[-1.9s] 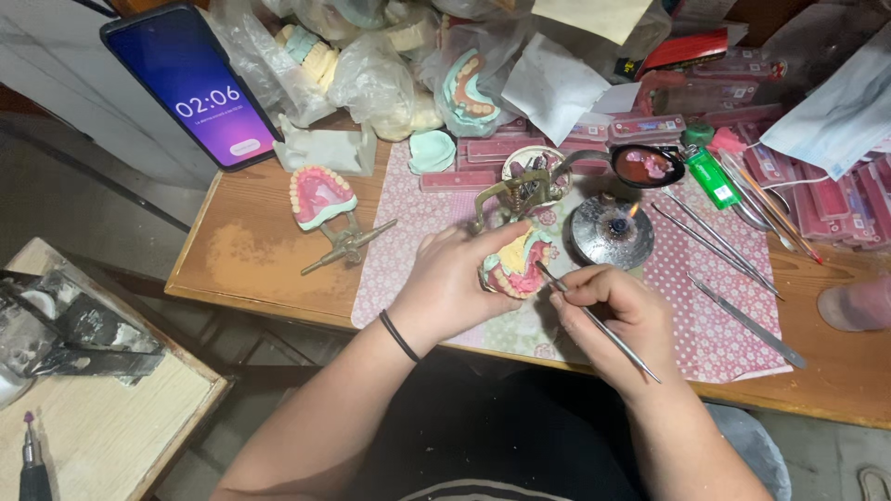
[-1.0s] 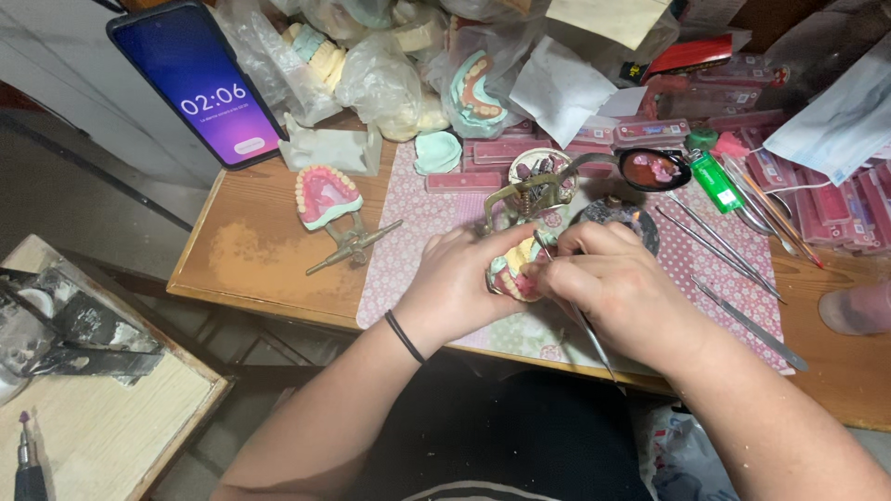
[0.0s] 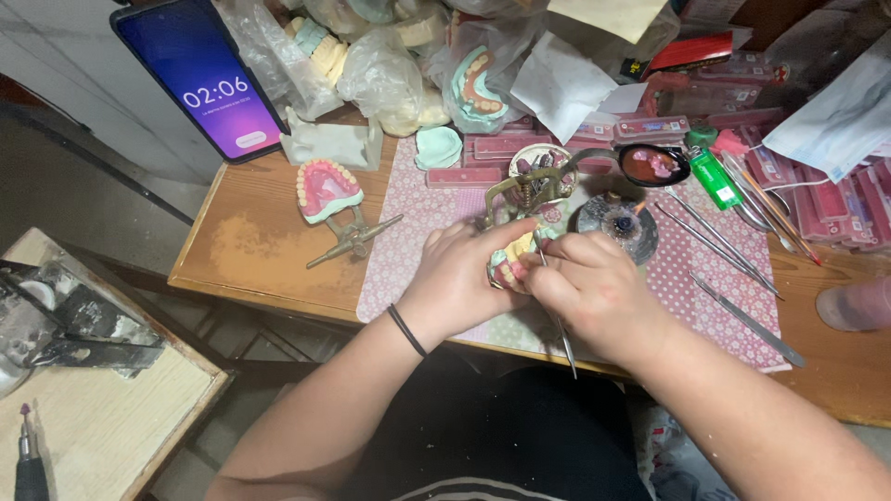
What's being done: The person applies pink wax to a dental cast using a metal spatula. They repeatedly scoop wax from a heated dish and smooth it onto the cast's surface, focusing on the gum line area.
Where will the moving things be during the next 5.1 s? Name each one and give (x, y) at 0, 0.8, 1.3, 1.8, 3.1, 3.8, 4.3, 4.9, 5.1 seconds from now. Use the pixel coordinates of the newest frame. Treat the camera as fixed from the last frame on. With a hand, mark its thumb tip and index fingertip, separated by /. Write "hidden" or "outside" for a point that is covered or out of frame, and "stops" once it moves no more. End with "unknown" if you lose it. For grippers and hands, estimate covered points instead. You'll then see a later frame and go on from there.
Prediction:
dental cast with pink wax gums on a brass articulator: (517, 249) (527, 245) (527, 244) (526, 245) (521, 237) (548, 235) (539, 197) (555, 204) (562, 214)
metal wax spatula: (558, 316) (835, 167) (737, 160) (731, 165) (716, 257) (730, 253) (720, 258) (770, 225) (744, 224)
small scrap of pink wax: hidden (744, 131) (673, 149) (668, 156) hidden hidden hidden hidden hidden
left hand: (530, 299)/(535, 221) (530, 299)/(543, 219) (528, 299)/(538, 219) (530, 299)/(538, 218) (517, 286)/(530, 209) (549, 305)/(540, 224) (555, 271)/(516, 192) (568, 266)/(539, 196) (566, 272)/(550, 206)
right hand: (521, 279)/(533, 280) (741, 138)/(818, 152) (678, 159)/(730, 154) (696, 163)/(725, 159) (683, 240)/(675, 226) (718, 239)/(707, 235) (709, 245)/(706, 240) (776, 217)/(753, 203) (744, 213)/(726, 207)

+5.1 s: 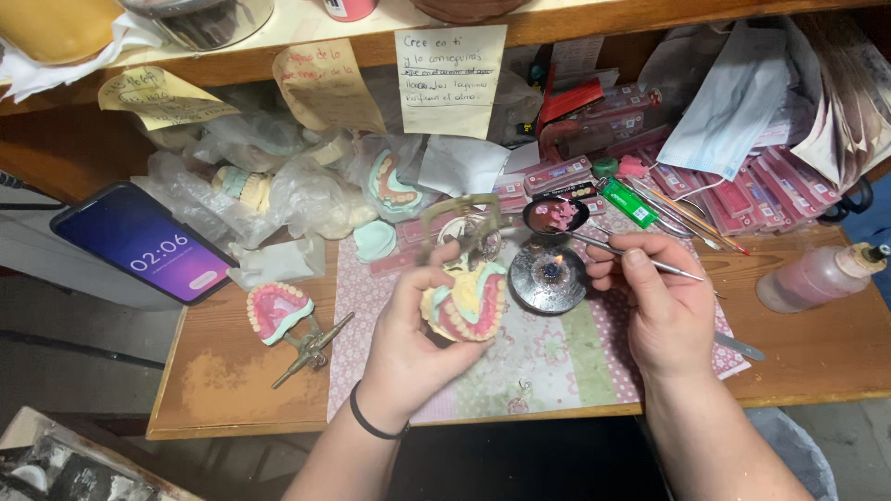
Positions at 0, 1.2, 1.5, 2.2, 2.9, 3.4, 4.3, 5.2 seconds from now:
metal wax spatula: (632, 256) (633, 263) (600, 322) (612, 312) (622, 281) (626, 282) (626, 283) (600, 322)
left hand: (487, 341)/(451, 289) (463, 351)/(439, 291) (464, 346)/(445, 285) (464, 347)/(444, 282) (462, 347)/(444, 284) (469, 350)/(445, 286) (470, 350)/(444, 288) (477, 355)/(450, 291)
right hand: (627, 248)/(614, 242) (626, 256)/(619, 248) (593, 325)/(581, 315) (605, 315)/(594, 303) (621, 271)/(610, 273) (627, 270)/(614, 274) (625, 271)/(613, 273) (603, 328)/(583, 318)

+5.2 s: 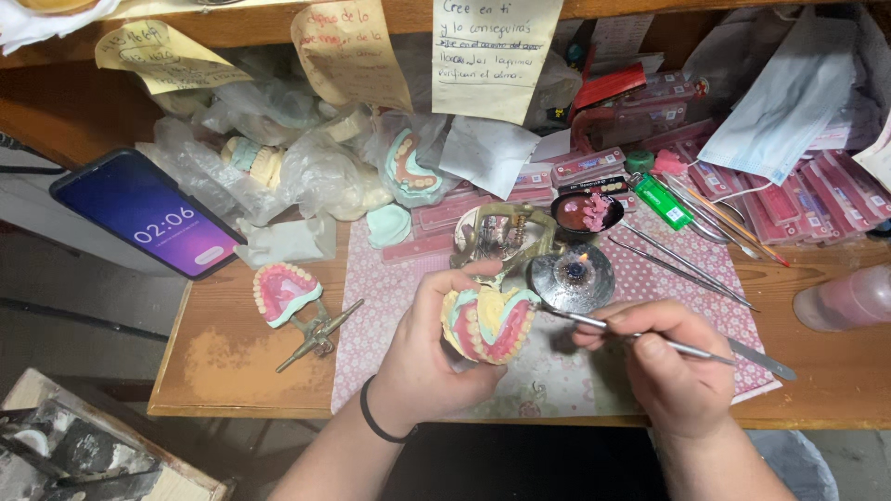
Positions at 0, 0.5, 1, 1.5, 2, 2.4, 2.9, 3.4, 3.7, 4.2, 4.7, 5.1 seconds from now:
metal wax spatula: (636, 335) (630, 338) (636, 346) (626, 358) (660, 288) stops
left hand: (498, 360)/(475, 291) (500, 363)/(475, 289) (500, 362)/(476, 284) (499, 359)/(477, 278) (499, 352)/(471, 282) (505, 353)/(469, 280) (502, 345)/(463, 283) (490, 344)/(465, 283) (493, 345)/(464, 280) stops
right hand: (640, 343)/(617, 329) (631, 351)/(610, 335) (641, 360)/(620, 345) (623, 361)/(601, 355) (667, 272)/(641, 274) (669, 275)/(639, 278) stops

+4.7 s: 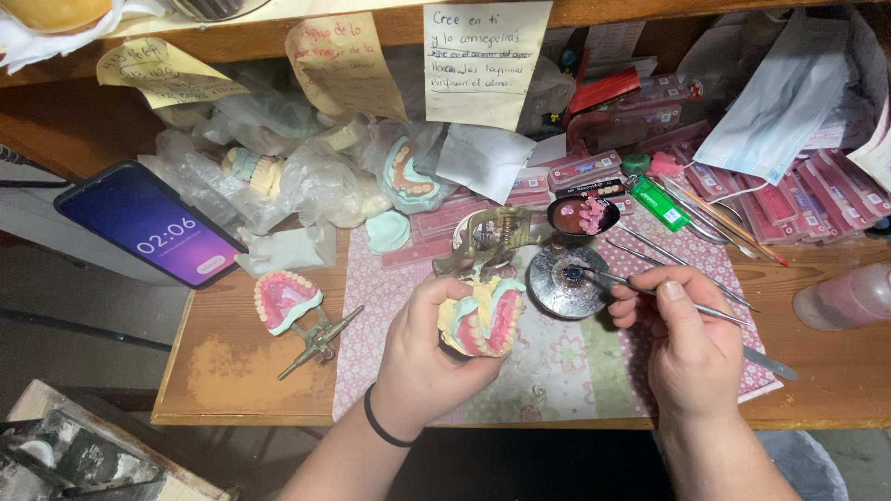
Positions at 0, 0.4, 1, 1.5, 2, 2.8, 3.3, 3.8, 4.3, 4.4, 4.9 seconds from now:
metal wax spatula: (660, 294) (660, 296) (660, 295) (660, 296) (617, 346) (593, 348) (592, 356) (597, 362) (600, 347) (603, 345) (597, 360)
right hand: (665, 283)/(640, 283) (664, 283)/(639, 282) (664, 284)/(639, 284) (665, 282)/(638, 284) (622, 354)/(594, 341) (599, 359)/(572, 348) (599, 365)/(572, 355) (605, 369)/(574, 362) (604, 358)/(580, 347) (608, 353)/(583, 342) (601, 369)/(575, 362)

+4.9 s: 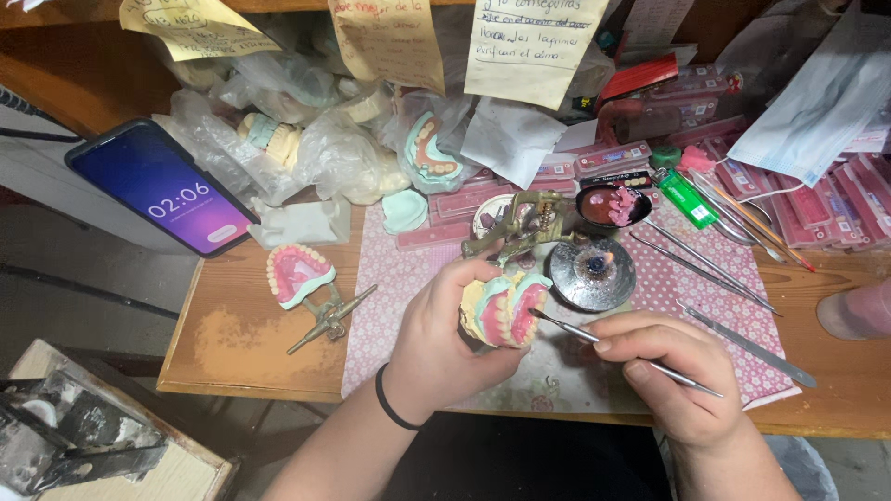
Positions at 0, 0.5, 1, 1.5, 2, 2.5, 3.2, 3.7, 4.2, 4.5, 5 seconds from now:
metal wax spatula: (626, 354) (623, 356) (634, 363) (634, 351) (658, 332) (699, 264) (640, 327) (623, 330) (621, 330) (672, 305) (686, 289)
right hand: (631, 363)/(602, 354) (634, 372)/(599, 362) (640, 376)/(608, 368) (640, 365)/(611, 353) (663, 354)/(634, 325) (700, 255)/(672, 240) (638, 334)/(612, 318) (632, 344)/(603, 325) (629, 343)/(601, 327) (692, 314)/(658, 295) (692, 281)/(670, 279)

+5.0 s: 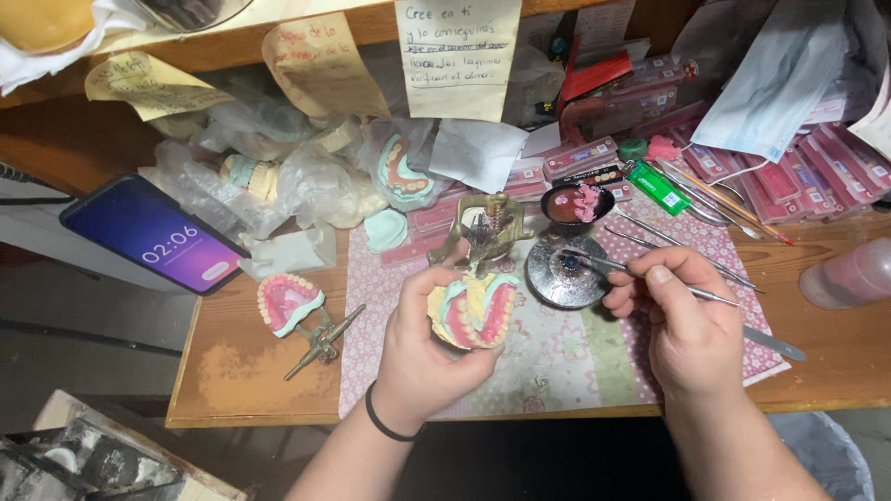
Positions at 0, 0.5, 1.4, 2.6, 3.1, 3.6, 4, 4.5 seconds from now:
metal wax spatula: (650, 277) (608, 311) (605, 313) (663, 250) (606, 317) (593, 321) (585, 335) (669, 254)
right hand: (654, 269)/(635, 269) (616, 321)/(592, 309) (610, 324)/(587, 314) (658, 243)/(639, 233) (609, 327)/(590, 315) (599, 329)/(575, 317) (595, 344)/(571, 334) (665, 246)/(651, 239)

